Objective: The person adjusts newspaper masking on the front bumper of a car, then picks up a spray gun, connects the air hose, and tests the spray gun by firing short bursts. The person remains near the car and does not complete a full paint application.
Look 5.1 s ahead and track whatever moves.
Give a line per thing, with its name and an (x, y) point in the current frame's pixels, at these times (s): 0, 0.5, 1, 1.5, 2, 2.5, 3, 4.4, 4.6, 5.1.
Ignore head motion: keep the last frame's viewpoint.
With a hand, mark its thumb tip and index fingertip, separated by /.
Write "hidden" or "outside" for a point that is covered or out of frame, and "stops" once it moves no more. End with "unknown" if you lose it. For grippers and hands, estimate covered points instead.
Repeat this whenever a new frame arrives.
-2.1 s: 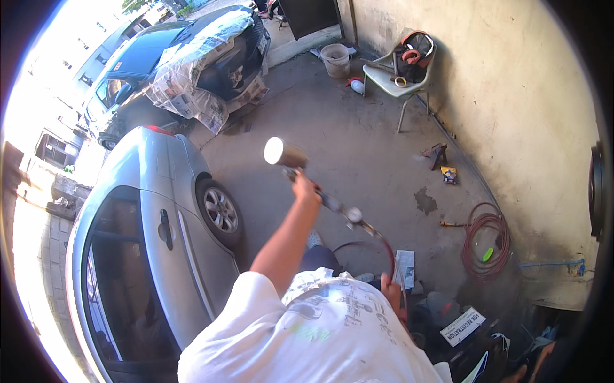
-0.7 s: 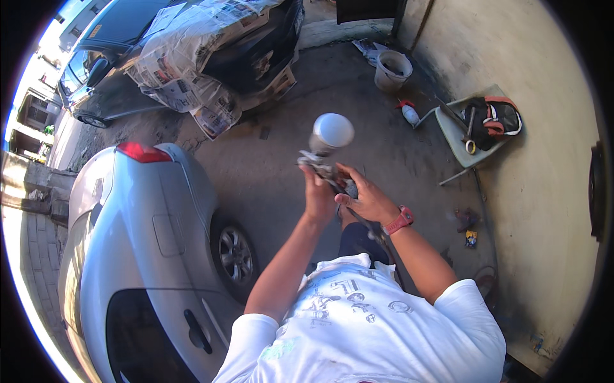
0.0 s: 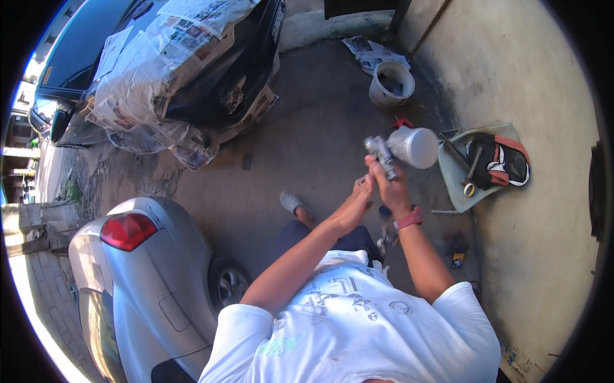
silver spray gun with paint cup: (393, 153) (429, 69) (428, 30) (422, 6) (420, 7) (416, 4) (417, 5) (418, 9) (418, 11) (401, 30)
red air hose: (381, 258) (387, 184) (402, 132) (411, 75) (412, 56) (413, 52) (412, 54) (411, 71) (407, 73) (384, 102)
left hand: (362, 176)/(368, 171) (314, 113)/(321, 121) (293, 75)/(301, 85) (387, 26)/(385, 36) (412, 23)/(413, 30) (412, 26)/(415, 29) (412, 27)/(414, 29) (414, 32)/(416, 37) (413, 37)/(416, 41) (398, 64)/(401, 67)
right hand: (378, 162)/(376, 149) (414, 64)/(411, 68) (429, 20)/(421, 28) outside/(413, 11) (419, 1)/(412, 10) outside/(408, 7) outside/(408, 8) (416, 3)/(409, 13) (415, 4)/(409, 14) (397, 21)/(391, 33)

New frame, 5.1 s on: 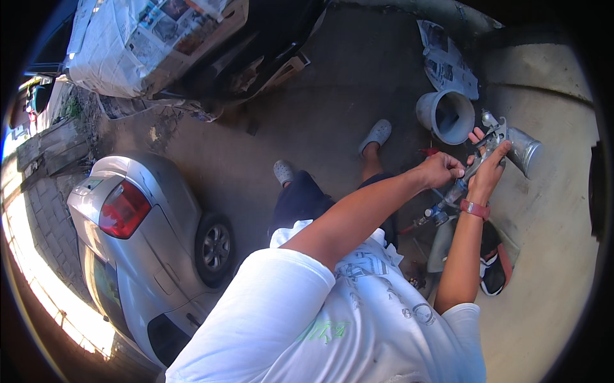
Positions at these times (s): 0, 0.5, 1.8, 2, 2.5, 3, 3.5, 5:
silver spray gun with paint cup: (502, 142) (344, 135) (327, 129) (321, 125) (304, 105) (307, 105) (309, 108) (298, 112)
red air hose: (405, 231) (318, 178) (299, 154) (297, 153) (314, 155) stops
left hand: (462, 173)/(463, 176) (261, 219)/(262, 204) (290, 74)/(266, 61) (298, 110)/(299, 100) (303, 135)/(306, 135) (305, 133)/(306, 132) (304, 134)/(304, 134) (283, 137)/(283, 125)
right hand: (508, 140)/(488, 129) (338, 140)/(333, 136) (329, 138)/(325, 121) (322, 133)/(313, 119) (290, 122)/(289, 113) (295, 119)/(292, 112) stops

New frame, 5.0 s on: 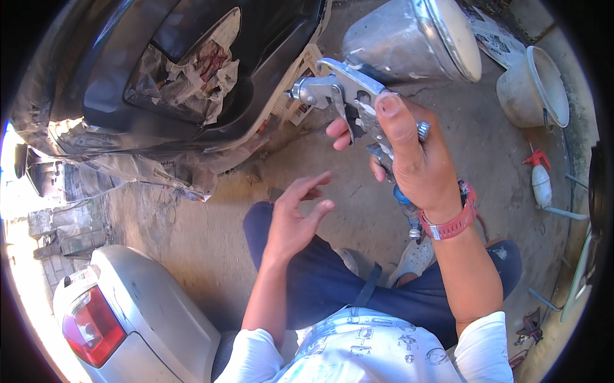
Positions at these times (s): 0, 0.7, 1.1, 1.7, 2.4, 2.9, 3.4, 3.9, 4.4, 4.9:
silver spray gun with paint cup: (374, 81) (384, 50) (370, 68) (340, 152) (368, 105) (325, 133) (352, 124) (338, 173) (386, 117) (320, 145)
red air hose: (483, 226) (475, 219) (471, 215) (436, 245) (397, 248) (378, 257) (389, 259) (429, 245) (395, 256) (390, 272)
left hand: (334, 205)/(327, 176) (298, 211)/(285, 194) (297, 211)/(284, 194) (299, 211)/(285, 197) (300, 212)/(283, 199) stops
right hand: (387, 90)/(347, 105) (396, 62)/(351, 76) (378, 88)/(346, 98) (340, 171)/(327, 166) (366, 88)/(347, 95) (322, 117)/(314, 130) (354, 128)/(337, 133) (345, 182)/(327, 182) (382, 123)/(361, 121) (323, 150)/(313, 154)

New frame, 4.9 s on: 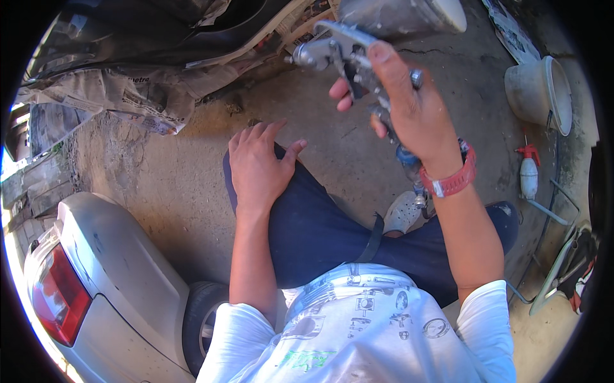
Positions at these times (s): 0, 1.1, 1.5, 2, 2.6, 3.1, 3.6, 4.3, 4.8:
silver spray gun with paint cup: (363, 48) outside outside (348, 64) (451, 37) (341, 97) (441, 29) outside (591, 167)
red air hose: (429, 214) (422, 235) (455, 209) (470, 209) (424, 203) (455, 202) (420, 212) (437, 220) (527, 267)
left hand: (302, 143)/(282, 123) (311, 138)/(291, 117) stops
right hand: (377, 47)/(342, 63) outside outside (363, 71)/(333, 88) (456, 36)/(427, 33) (346, 113)/(322, 120) (436, 31)/(407, 32) outside/(392, 9) (583, 157)/(579, 151)

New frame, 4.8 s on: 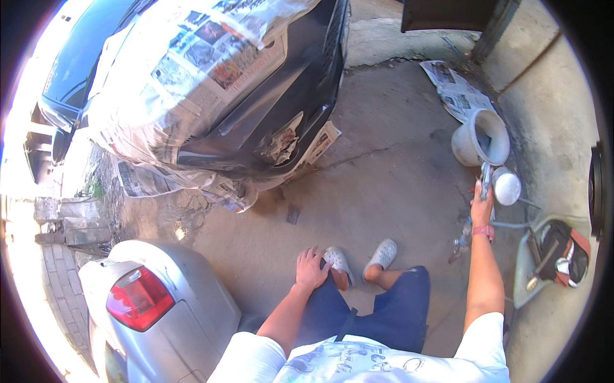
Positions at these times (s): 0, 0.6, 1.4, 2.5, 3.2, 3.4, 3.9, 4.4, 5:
silver spray gun with paint cup: (492, 183) (441, 330) (433, 86) (386, 44) (409, 17) (394, 29) (377, 19) (386, 24) (405, 10)
red air hose: (452, 259) hidden hidden (442, 76) (432, 87) (434, 83) (441, 70) (447, 82) (441, 107)
left hand: (333, 263)/(325, 252) (304, 335)/(299, 326) (450, 173)/(451, 170) (421, 104)/(422, 108) (428, 78)/(430, 81) (421, 95)/(419, 96) (404, 252)/(387, 243) unknown
right hand: (477, 182)/(482, 178) (426, 339)/(431, 328) (443, 76)/(416, 91) (384, 26)/(373, 46) (408, 3)/(394, 25) (391, 14)/(379, 33) (381, 18)/(369, 37) (395, 15)/(377, 36) (404, 3)/(392, 21)

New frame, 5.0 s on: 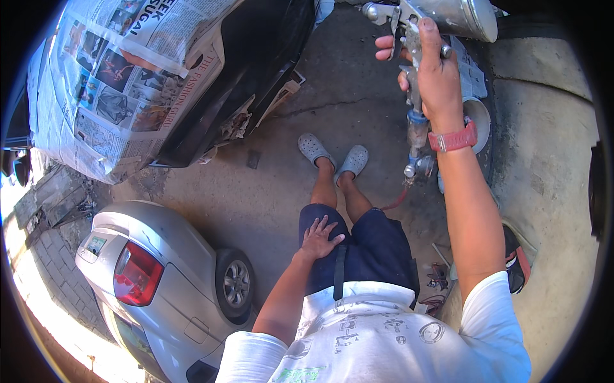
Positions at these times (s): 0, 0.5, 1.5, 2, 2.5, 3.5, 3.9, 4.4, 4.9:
silver spray gun with paint cup: (422, 21) (345, 81) (325, 80) (367, 51) (423, 6) (404, 30) (424, 25) (368, 62) (389, 67)
red air hose: (396, 202) (405, 225) (394, 225) (385, 223) (395, 208) (402, 215) (396, 199) (417, 202) (411, 193)
right hand: (427, 20)/(393, 23) (359, 98)/(329, 98) (334, 109)/(314, 92) (386, 62)/(338, 67) (442, 6)/(396, 8) (415, 33)/(373, 39) (428, 27)/(395, 26) (373, 71)/(352, 75) (395, 76)/(371, 78)

